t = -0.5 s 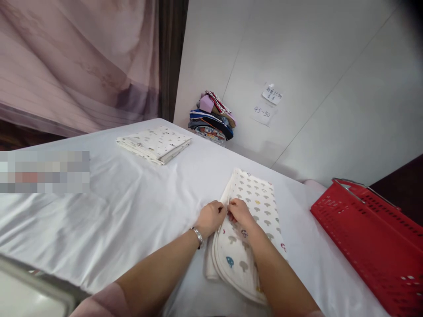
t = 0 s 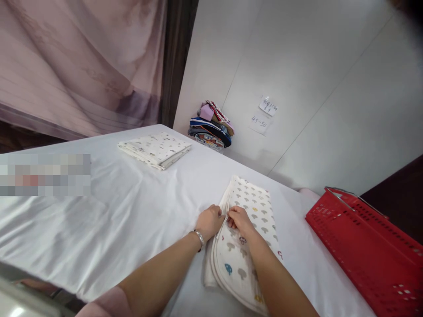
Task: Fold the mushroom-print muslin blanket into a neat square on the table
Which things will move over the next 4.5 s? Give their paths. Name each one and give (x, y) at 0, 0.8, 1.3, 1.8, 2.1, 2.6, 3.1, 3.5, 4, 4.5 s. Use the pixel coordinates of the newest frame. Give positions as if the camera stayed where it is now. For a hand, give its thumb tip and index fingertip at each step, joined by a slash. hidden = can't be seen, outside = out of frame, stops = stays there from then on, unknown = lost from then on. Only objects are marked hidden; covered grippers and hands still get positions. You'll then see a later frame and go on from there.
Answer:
right hand: (228, 214)/(228, 214) (226, 214)/(226, 214) (229, 207)/(229, 209) (232, 193)/(231, 193) (231, 192)/(233, 195) (232, 194)/(233, 194) stops

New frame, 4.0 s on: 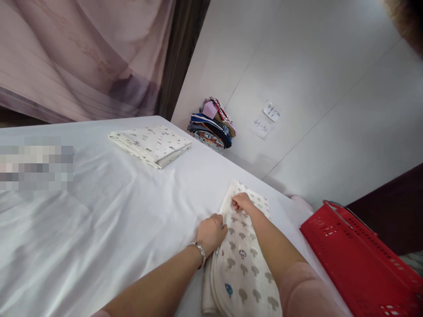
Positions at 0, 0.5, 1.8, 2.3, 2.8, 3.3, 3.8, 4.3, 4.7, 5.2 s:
right hand: (232, 200)/(233, 202) (233, 202)/(233, 202) (232, 200)/(229, 196) (229, 199)/(229, 201) (229, 201)/(229, 200) (230, 202)/(229, 203) (229, 198)/(228, 196) (233, 197)/(232, 195) (232, 198)/(228, 193) (232, 191)/(231, 186)

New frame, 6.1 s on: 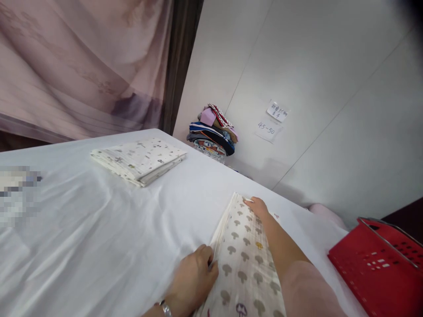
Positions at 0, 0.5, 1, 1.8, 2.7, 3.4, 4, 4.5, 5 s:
mushroom-print muslin blanket: (247, 273) (248, 274) (248, 275) (252, 284) (258, 304) (255, 303) (256, 306) (255, 309) (256, 316)
left hand: (212, 263)/(210, 268) (212, 261)/(210, 268) (212, 261)/(209, 268) (215, 260)/(212, 264) (207, 289)/(200, 302) (207, 304)/outside (201, 304)/outside (199, 310)/outside (211, 302)/outside
right hand: (245, 201)/(250, 206) (254, 203)/(260, 210) (268, 211)/(271, 216) (248, 256)/(248, 239) outside (211, 313)/outside (205, 315)/outside outside outside

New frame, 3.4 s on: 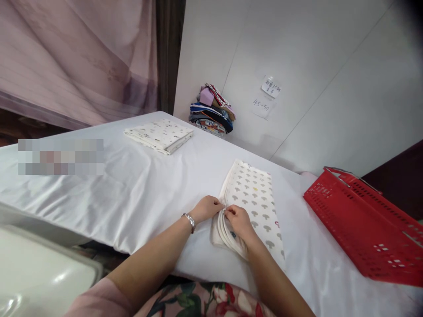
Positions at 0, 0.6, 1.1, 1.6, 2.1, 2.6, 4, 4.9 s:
right hand: (226, 211)/(225, 216) (223, 212)/(224, 216) (228, 213)/(226, 216) (223, 213)/(222, 216) (234, 196)/(228, 194) (231, 193)/(227, 192) stops

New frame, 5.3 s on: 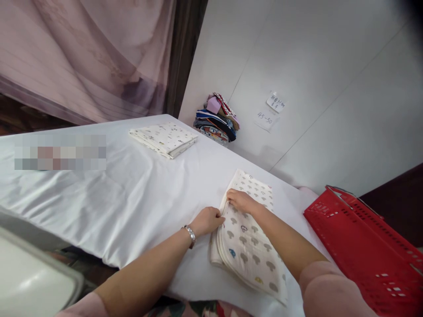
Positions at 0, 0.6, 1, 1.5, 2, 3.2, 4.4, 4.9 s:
mushroom-print muslin blanket: (249, 220) (249, 221) (252, 216) (252, 221) (257, 226) (257, 224) stops
left hand: (223, 219)/(219, 225) (222, 218)/(218, 224) (222, 219)/(219, 224) (223, 219)/(219, 223) (230, 228)/(219, 234) (220, 238)/(213, 247) (219, 235)/(213, 246) (222, 233)/(213, 242)
right hand: (232, 201)/(229, 204) (232, 202)/(225, 193) (227, 229)/(224, 214) (236, 272)/(231, 251) (222, 262)/(219, 251) (228, 250)/(225, 255) (226, 251)/(221, 253) (233, 280)/(225, 267)

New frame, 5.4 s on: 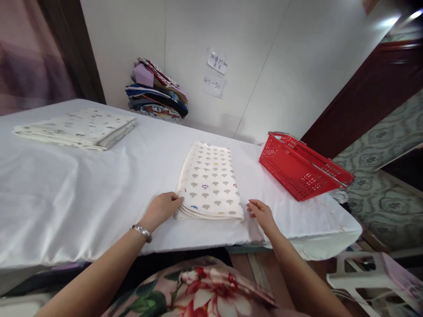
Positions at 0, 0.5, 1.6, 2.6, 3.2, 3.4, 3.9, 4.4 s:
mushroom-print muslin blanket: (211, 178) (210, 180) (220, 185) (206, 155) (201, 169) (199, 170) stops
left hand: (182, 198)/(177, 205) (182, 192)/(179, 190) (195, 152)/(189, 151) (160, 157)/(156, 157) (141, 196)/(138, 191) (140, 200)/(141, 198) (139, 202)/(143, 200) (137, 203)/(142, 202)
right hand: (249, 203)/(247, 202) (234, 199)/(239, 186) (233, 174)/(239, 170) (210, 172)/(203, 163) (216, 197)/(207, 187) (179, 200)/(169, 193) (154, 200)/(150, 197) (148, 189)/(143, 191)

